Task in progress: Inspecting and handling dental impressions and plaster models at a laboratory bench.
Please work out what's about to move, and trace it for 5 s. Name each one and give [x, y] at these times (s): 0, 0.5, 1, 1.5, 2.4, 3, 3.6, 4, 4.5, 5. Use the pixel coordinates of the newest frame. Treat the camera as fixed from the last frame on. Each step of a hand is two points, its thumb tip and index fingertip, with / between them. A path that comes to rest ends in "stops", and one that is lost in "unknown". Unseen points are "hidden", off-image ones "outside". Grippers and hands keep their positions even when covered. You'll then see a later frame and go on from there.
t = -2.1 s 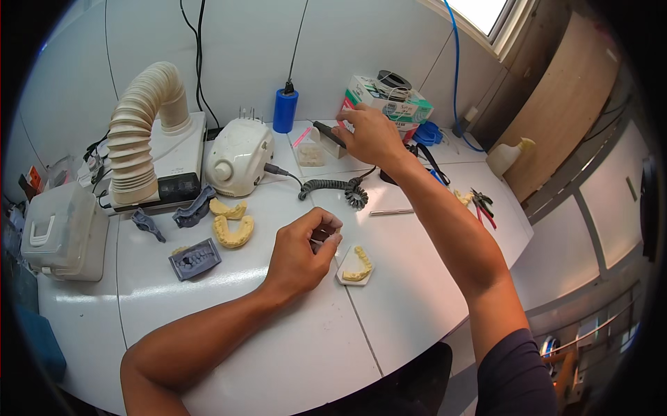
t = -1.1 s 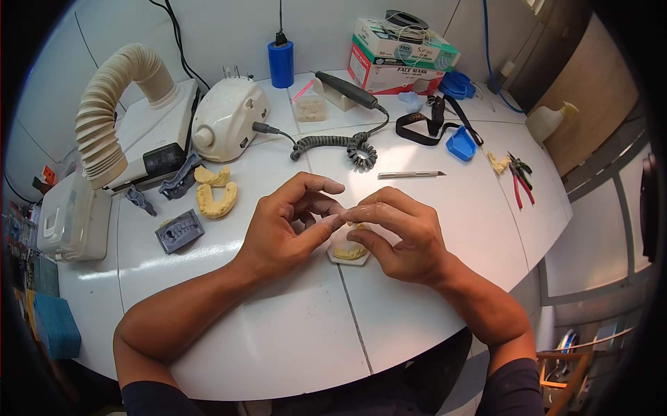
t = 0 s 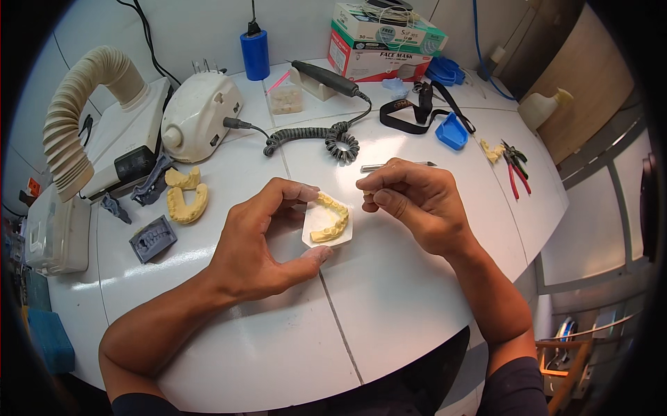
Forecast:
yellow dental model on white base: [327, 220] [328, 221] [337, 246] [333, 233] [332, 239] [341, 232] [332, 237] [335, 237] stops
small white dental crown: [368, 194] [367, 204] [365, 211] [364, 219] [341, 247] hidden hidden hidden hidden hidden
left hand: [323, 255]/[313, 200] [321, 249]/[315, 209] [325, 277]/[328, 231] [327, 270]/[321, 226] [325, 281]/[323, 232] [326, 261]/[322, 216] [321, 258]/[321, 225] [322, 260]/[326, 222] [314, 265]/[326, 231] [313, 270]/[326, 238]
right hand: [374, 201]/[362, 188] [372, 213]/[360, 197] [366, 234]/[348, 224] [368, 232]/[356, 208] [357, 262]/[350, 245] [349, 256]/[341, 212] [345, 260]/[328, 219] [345, 264]/[340, 227] stops

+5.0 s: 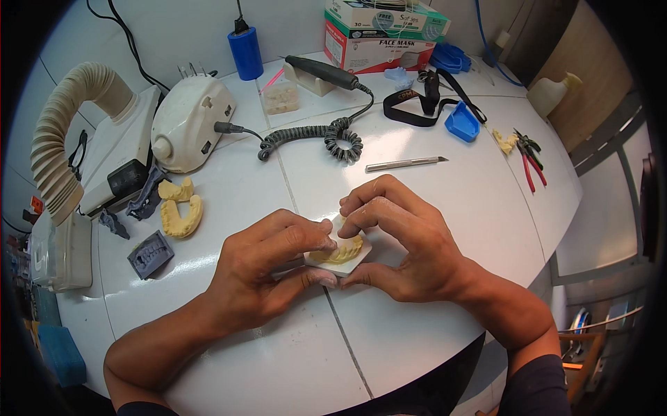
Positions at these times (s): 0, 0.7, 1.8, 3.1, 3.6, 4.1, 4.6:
small white dental crown: hidden [335, 247] [333, 265] hidden [339, 275] [339, 275] [332, 264]
left hand: [317, 282]/[329, 248] [328, 273]/[325, 233] [336, 293]/[319, 189] [332, 296]/[320, 192] [328, 295]/[317, 192] [329, 296]/[318, 193] [336, 293]/[311, 189]
right hand: [348, 272]/[346, 235] [352, 268]/[356, 241] [354, 282]/[354, 235] [352, 283]/[355, 273] [351, 281]/[353, 269] [353, 281]/[353, 268] [355, 293]/[341, 262]

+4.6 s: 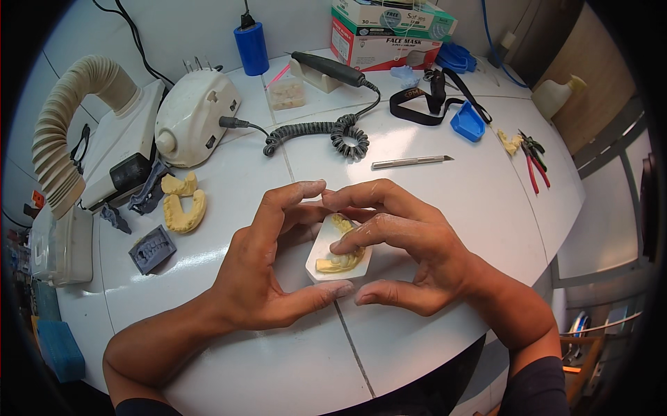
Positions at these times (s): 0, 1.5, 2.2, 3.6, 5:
yellow dental model on white base: [339, 251] [354, 234] [348, 258] stops
large yellow plaster teeth fragment: [508, 142] [508, 142] [500, 139] [399, 189] [366, 234]
small yellow plaster teeth fragment: [517, 139] [517, 139] hidden [302, 210] [329, 233]
left hand: [340, 291]/[317, 185] [315, 264]/[316, 188] [330, 261]/[329, 194] [319, 243]/[317, 203] [321, 252]/[332, 238]
right hand: [360, 291]/[346, 259] [390, 177]/[389, 150] [506, 142]/[507, 138] [406, 195]/[397, 170] [373, 245]/[354, 217]

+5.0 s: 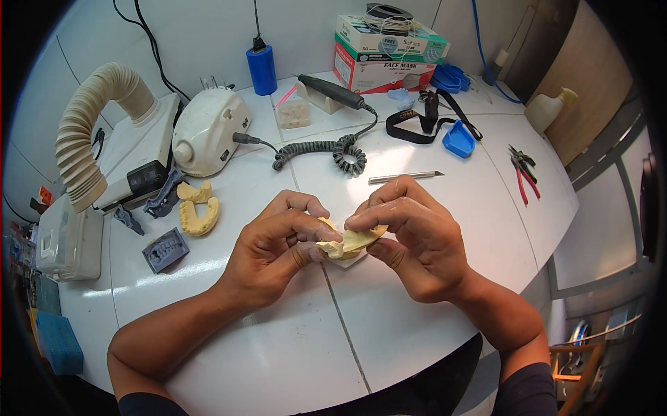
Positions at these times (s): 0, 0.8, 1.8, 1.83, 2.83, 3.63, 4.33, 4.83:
large yellow plaster teeth fragment: [362, 238] [349, 245] [344, 244] [344, 244] [339, 252] [342, 254] [365, 252] [363, 256]
small yellow plaster teeth fragment: [329, 243] [328, 235] [324, 224] [323, 224] [322, 227] [326, 226] [339, 226] [337, 229]
left hand: [323, 255]/[333, 241] [332, 265]/[339, 232] [330, 265]/[335, 222] [331, 266]/[335, 223] [330, 266]/[321, 196] [324, 252]/[327, 194] [320, 251]/[331, 224] [328, 268]/[326, 227]
right hand: [368, 248]/[351, 222] [367, 247]/[348, 235] [361, 249]/[351, 234] [361, 250]/[351, 234] [358, 262]/[353, 253] [362, 260]/[360, 253] [357, 265]/[353, 207] [353, 267]/[340, 213]

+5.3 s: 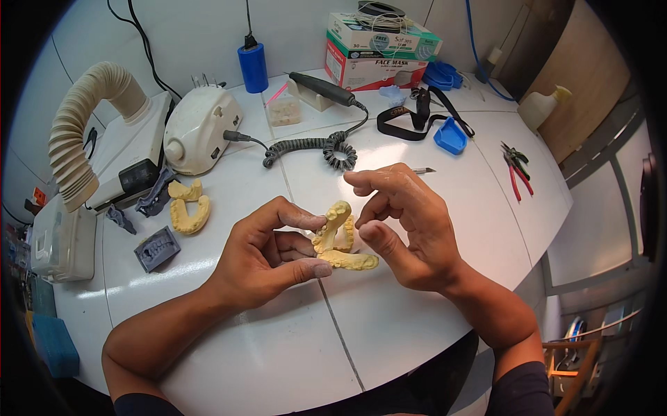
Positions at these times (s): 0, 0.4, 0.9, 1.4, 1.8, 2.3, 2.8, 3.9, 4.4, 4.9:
large yellow plaster teeth fragment: [350, 260] [351, 227] [347, 158] [343, 214] [336, 229] [334, 235] [334, 239] [333, 244] [329, 254] [334, 261]
small yellow plaster teeth fragment: [333, 224] [337, 252] [310, 214] [304, 230] [305, 238] [306, 242] [308, 243] [312, 248] [308, 255] [320, 269]
left hand: [321, 267]/[316, 226] [324, 265]/[334, 212] [310, 229]/[295, 207] [310, 250]/[298, 216] [313, 263]/[307, 225] [315, 264]/[310, 227] [317, 266]/[316, 231] [318, 268]/[317, 237] [324, 281]/[314, 244] [326, 288]/[322, 262]
right hand: [351, 237]/[350, 178] [355, 234]/[348, 210] [354, 166]/[340, 143] [358, 225]/[346, 192] [349, 241]/[336, 208] [346, 247]/[331, 216] [346, 249]/[332, 222] [346, 251]/[330, 229] [348, 260]/[331, 239] [351, 265]/[345, 256]

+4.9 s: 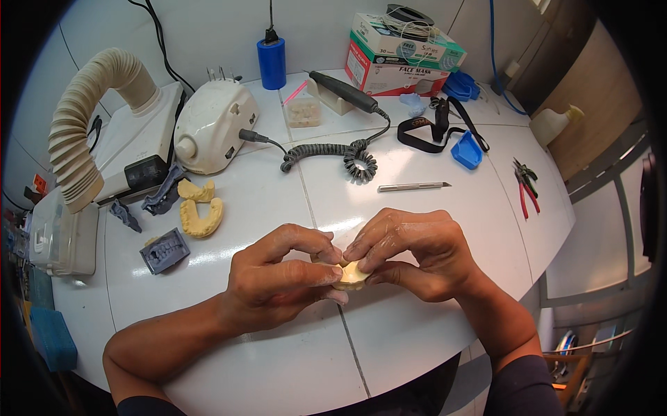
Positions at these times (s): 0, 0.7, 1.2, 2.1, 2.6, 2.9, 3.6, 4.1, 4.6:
large yellow plaster teeth fragment: [353, 275] [353, 275] [352, 270] [352, 273] [351, 273] [354, 266] [335, 259] [349, 255] [344, 258]
small yellow plaster teeth fragment: [338, 282] [337, 282] [329, 275] [329, 274] [329, 276] [331, 270] [322, 264] stops
left hand: [342, 300]/[341, 276] [342, 302]/[340, 276] [346, 302]/[335, 262] [343, 300]/[338, 263] [340, 302]/[339, 266] [343, 296]/[341, 261] [338, 286]/[328, 258] [335, 279]/[328, 254] [335, 281]/[331, 254]
right hand: [368, 278]/[365, 271] [366, 277]/[361, 269] [366, 273]/[356, 257] [364, 281]/[355, 259] [363, 284]/[353, 260] [366, 279]/[356, 255] [360, 271]/[342, 256] [357, 269]/[342, 241] [359, 272]/[345, 244]

